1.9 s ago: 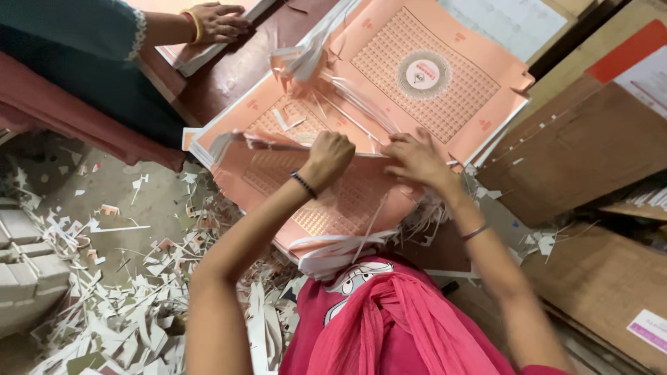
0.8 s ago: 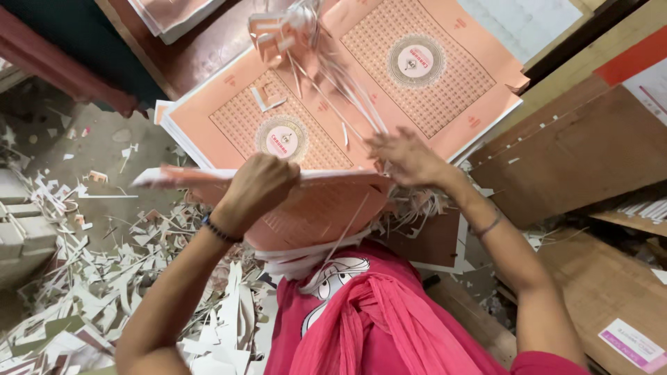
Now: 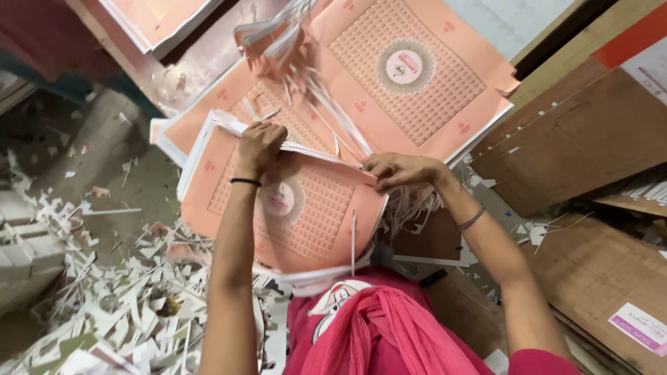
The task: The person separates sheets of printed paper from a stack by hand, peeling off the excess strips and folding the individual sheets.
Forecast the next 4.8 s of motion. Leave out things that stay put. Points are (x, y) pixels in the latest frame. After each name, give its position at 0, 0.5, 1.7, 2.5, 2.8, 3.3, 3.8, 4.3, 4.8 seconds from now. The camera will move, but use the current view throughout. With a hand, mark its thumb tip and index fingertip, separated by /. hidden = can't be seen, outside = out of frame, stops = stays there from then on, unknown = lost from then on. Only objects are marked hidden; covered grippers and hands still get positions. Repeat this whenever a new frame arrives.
bundle of peach printed sheets: (281, 200) (275, 201) (210, 235) (134, 252) (225, 188) (259, 186) (256, 195) (248, 195) (188, 230)
tangled bunch of paper edge trimmings: (313, 279) (313, 279) (348, 243) (306, 278) (307, 259) (309, 234) (302, 250) (334, 234) (323, 216)
left hand: (288, 142)/(280, 140) (294, 116)/(289, 125) (100, 195)/(106, 222) outside (104, 130)/(104, 145) (197, 123)/(206, 145) (196, 124)/(201, 140) (186, 125)/(191, 140) (52, 235)/(82, 231)
right hand: (378, 196)/(379, 193) (352, 206)/(379, 194) (342, 190)/(347, 196) (321, 233)/(315, 228) (356, 193)/(340, 190) (367, 224)/(357, 209) (332, 228)/(345, 218) (378, 269)/(363, 232) (325, 230)/(324, 182)

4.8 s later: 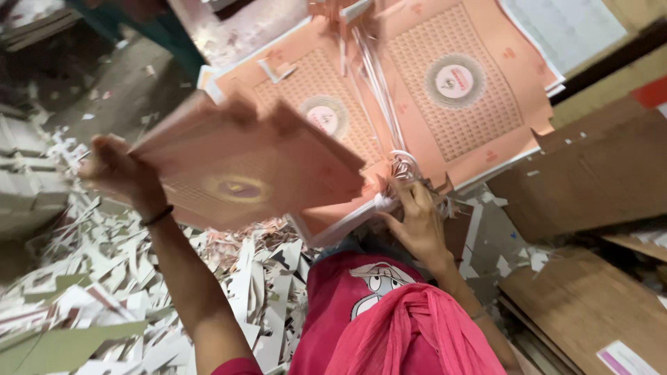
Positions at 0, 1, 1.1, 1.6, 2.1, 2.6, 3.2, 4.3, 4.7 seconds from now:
bundle of peach printed sheets: (240, 177) (276, 131) (279, 130) (287, 121) (292, 113) (298, 110) (299, 116) (282, 128) (273, 119)
left hand: (121, 141)/(143, 147) (228, 125)/(193, 114) (185, 139)/(157, 124) (201, 148)/(188, 128) (199, 140)/(186, 126) (214, 140)/(205, 126) (217, 162)/(203, 143) (237, 146)/(226, 140) (233, 147)/(226, 142)
right hand: (375, 218)/(391, 171) (384, 116)/(387, 104) (386, 114)/(388, 103) (382, 113)/(388, 88) (389, 105)/(400, 80) (396, 99)/(406, 74) (397, 98)/(404, 71) (292, 99)/(287, 101) (285, 96)/(277, 85)

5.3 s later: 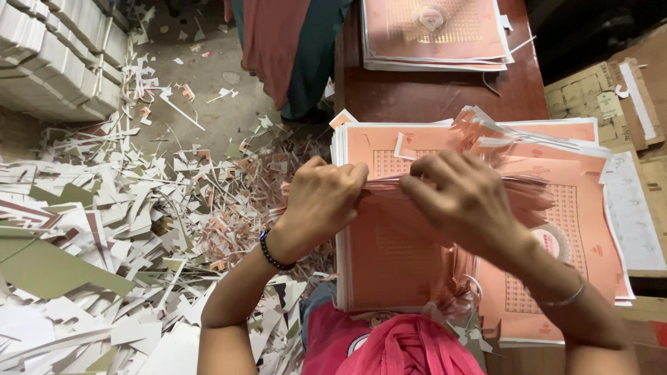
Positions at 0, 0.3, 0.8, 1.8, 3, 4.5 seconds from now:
bundle of peach printed sheets: (401, 200) (399, 202) (405, 194) (394, 194) (401, 250) (417, 245)
thin paper edge strip: (386, 180) (385, 186) (379, 146) (389, 299) hidden hidden
long white paper strips: hidden hidden hidden hidden (496, 293) (488, 279)
left hand: (355, 193)/(352, 186) (354, 181)/(353, 182) (338, 177)/(326, 162) (354, 186)/(350, 177) (480, 223)/(483, 208) (479, 231)/(482, 220)
right hand: (409, 184)/(406, 179) (407, 185)/(412, 177) (427, 139)/(422, 140) (415, 202)/(407, 162) (481, 289)/(493, 286) (503, 248)/(505, 249)

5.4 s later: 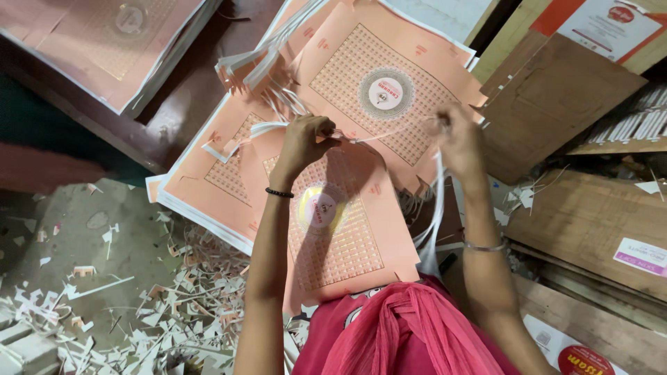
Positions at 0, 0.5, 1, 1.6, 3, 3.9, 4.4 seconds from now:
long white paper strips: (439, 193) (439, 172) (466, 197) (608, 285) hidden hidden hidden
left hand: (339, 146)/(329, 134) (335, 146)/(324, 135) (328, 142)/(320, 125) (320, 140)/(301, 131) (306, 144)/(301, 126) (308, 148)/(301, 135) (340, 154)/(340, 114)
right hand: (418, 134)/(420, 116) (358, 144)/(361, 143) (416, 132)/(418, 137) (455, 195)/(456, 181) (371, 163)/(370, 159) (451, 176)/(453, 161) (363, 181)/(369, 171)

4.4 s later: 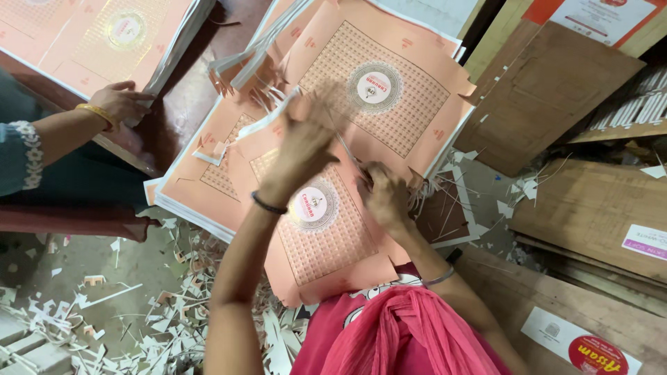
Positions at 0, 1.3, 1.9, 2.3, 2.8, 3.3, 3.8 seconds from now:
left hand: (334, 153)/(332, 113) (343, 159)/(341, 156) (343, 161)/(338, 157) (342, 167)/(343, 155) (353, 189)/(335, 168) (349, 190)/(346, 188) (345, 189)/(332, 173)
right hand: (358, 179)/(364, 169) (359, 166)/(360, 163) (351, 169)/(352, 165) (415, 186)/(414, 171) (359, 200)/(357, 182) (370, 199)/(368, 191) (374, 191)/(373, 190)

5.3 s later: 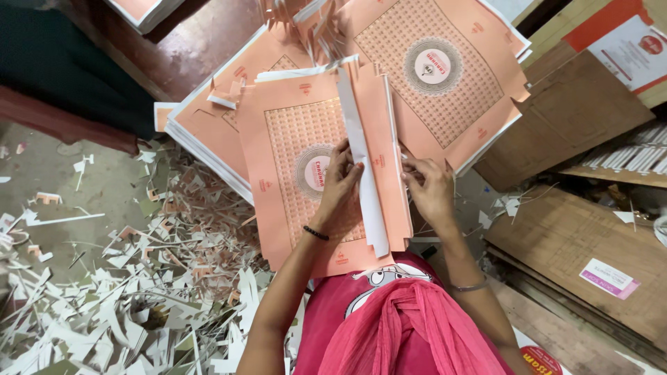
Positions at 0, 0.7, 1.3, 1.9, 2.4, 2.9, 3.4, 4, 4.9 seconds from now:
narrow paper offcut: (394, 130) (393, 124) (394, 123) (390, 117) (390, 120) (395, 135) (559, 220) hidden hidden
left hand: (362, 164)/(367, 149) (359, 164)/(365, 155) (359, 165)/(356, 154) (359, 162)/(355, 167) (359, 159)/(356, 166) (361, 158)/(360, 163) (365, 154)/(365, 158) stops
right hand: (404, 175)/(406, 164) (396, 153)/(403, 149) (394, 147)/(397, 144) (390, 143)/(394, 140) (391, 151)/(397, 145) (392, 159)/(395, 157) (529, 194)/(532, 198) (405, 156)/(409, 146) (402, 141)/(402, 138)

